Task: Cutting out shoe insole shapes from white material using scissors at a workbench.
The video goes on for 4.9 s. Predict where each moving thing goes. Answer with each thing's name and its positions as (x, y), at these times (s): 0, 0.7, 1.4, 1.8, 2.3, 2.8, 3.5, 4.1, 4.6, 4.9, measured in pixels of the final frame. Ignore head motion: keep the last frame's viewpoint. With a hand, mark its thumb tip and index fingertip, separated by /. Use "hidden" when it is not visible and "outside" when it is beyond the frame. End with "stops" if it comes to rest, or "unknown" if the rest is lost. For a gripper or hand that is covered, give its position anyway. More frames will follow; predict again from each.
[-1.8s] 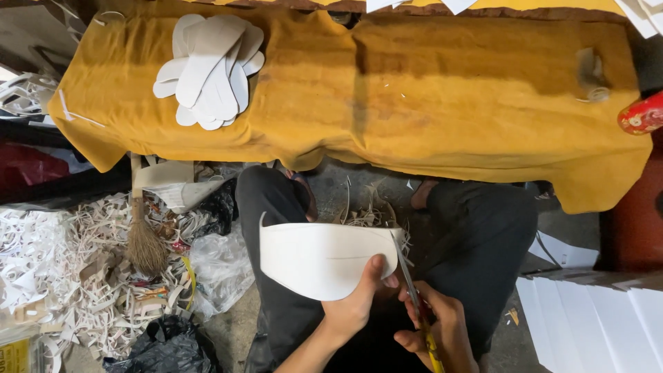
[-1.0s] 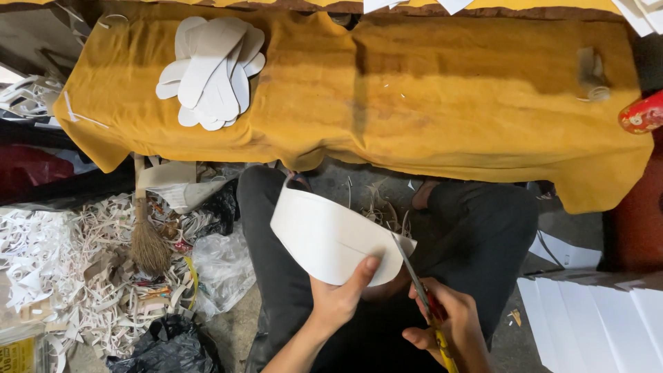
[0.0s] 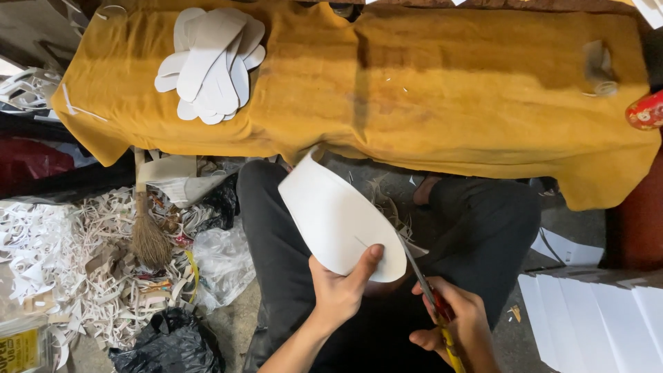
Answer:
white insole piece: (334, 220) (349, 223) (353, 216) (356, 216) (358, 215) (371, 220) (373, 230) (376, 234) (380, 238) (380, 239)
left hand: (378, 249)/(370, 242) (374, 249)/(371, 248) (378, 246)/(376, 255) (385, 253)/(383, 269) (382, 252)/(377, 270) (392, 260)/(390, 271) (387, 253)/(383, 267) (376, 249)/(381, 259) (382, 246)/(368, 272) (380, 244)/(376, 267)
right hand: (410, 331)/(417, 296) (407, 328)/(421, 301) (406, 326)/(419, 302) (408, 328)/(421, 312) (406, 328)/(415, 302) (410, 324)/(419, 295) (402, 335)/(420, 315) (409, 332)/(414, 314) (413, 310)/(418, 322) (398, 318)/(408, 320)

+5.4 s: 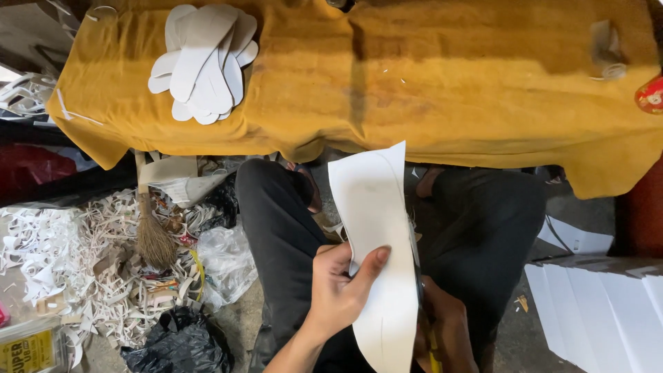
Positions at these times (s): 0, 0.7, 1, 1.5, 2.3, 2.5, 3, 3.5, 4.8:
white insole piece: (381, 240) (382, 254) (393, 267) (386, 268) (380, 280) (378, 288) (373, 288) (360, 293) (329, 313)
scissors with red and yellow handles: (422, 293) (420, 295) (425, 290) (422, 294) (423, 291) (422, 289) (421, 291) (430, 295) (455, 289)
left hand: (384, 250)/(364, 279) (379, 222)/(385, 218) (392, 234)/(372, 268) (380, 233)/(372, 258) (385, 228)/(367, 259) (388, 235)/(371, 265) (384, 233)/(365, 263) (387, 246)/(358, 269) (396, 268)/(360, 280)
right hand: (411, 298)/(412, 315) (415, 291)/(417, 319) (422, 288)/(420, 303) (422, 314)/(413, 307) (408, 308)/(407, 301) (419, 313)/(407, 299) (402, 332)/(408, 295) (410, 331)/(419, 296) (425, 330)/(445, 281)

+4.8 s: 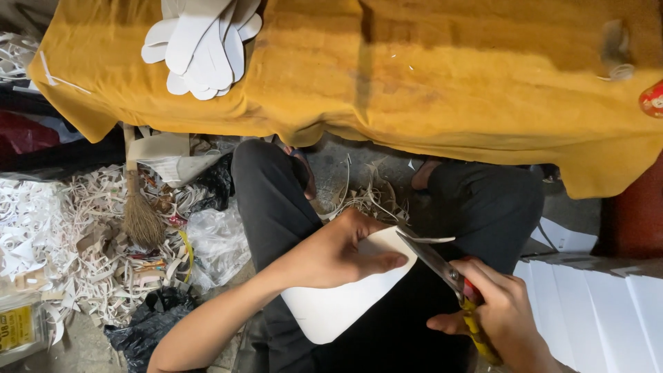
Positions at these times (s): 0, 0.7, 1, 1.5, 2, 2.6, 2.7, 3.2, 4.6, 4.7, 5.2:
white insole piece: (337, 303) (334, 286) (319, 239) (324, 216) (346, 213) (351, 199) (359, 201) (352, 184) (367, 189) (368, 192) (375, 200)
scissors with red and yellow handles: (456, 283) (462, 281) (438, 273) (424, 274) (436, 283) (444, 283) (444, 285) (446, 284) (434, 291) stops
left hand: (408, 260)/(370, 270) (378, 269)/(358, 270) (346, 257)/(358, 224) (404, 230)/(403, 246) (403, 235)/(400, 243) (409, 238)/(397, 259) (405, 239)/(393, 255) (411, 237)/(405, 254) (400, 237)/(397, 228) (398, 237)/(394, 228) (406, 247)/(405, 232)
right hand: (424, 321)/(447, 274) (427, 315)/(453, 272) (407, 307)/(426, 266) (396, 314)/(405, 269) (406, 313)/(428, 274) (411, 317)/(433, 277) (412, 317)/(435, 279) (416, 321)/(434, 282) (414, 323)/(419, 288) (411, 320)/(416, 290) (404, 316)/(410, 281)

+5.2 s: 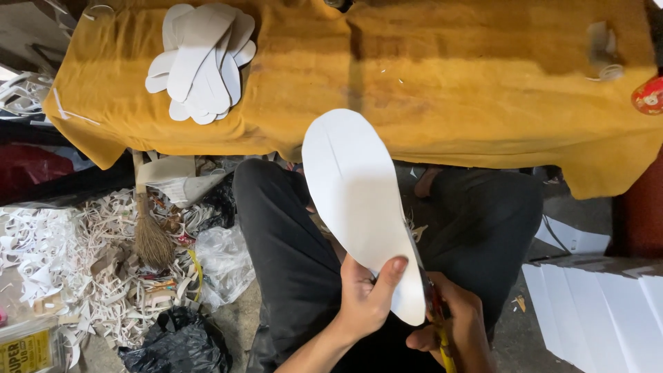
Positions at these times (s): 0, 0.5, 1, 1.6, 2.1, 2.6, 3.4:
white insole piece: (365, 213) (368, 210) (359, 216) (364, 218) (366, 218) (368, 220) (315, 178)
scissors with red and yellow handles: (432, 300) (429, 303) (425, 330) (426, 333) (425, 332) (424, 331) (447, 258)
left hand: (396, 258)/(396, 243) (367, 222)/(367, 235) (373, 232)/(372, 256) (381, 237)/(372, 267) (384, 236)/(381, 254) (384, 235)/(384, 245) (317, 194)/(319, 185)
right hand: (403, 327)/(409, 291) (404, 331)/(419, 310) (384, 319)/(395, 298) (400, 309)/(398, 303) (394, 321)/(398, 293) (392, 320)/(399, 291) (435, 260)/(426, 259)

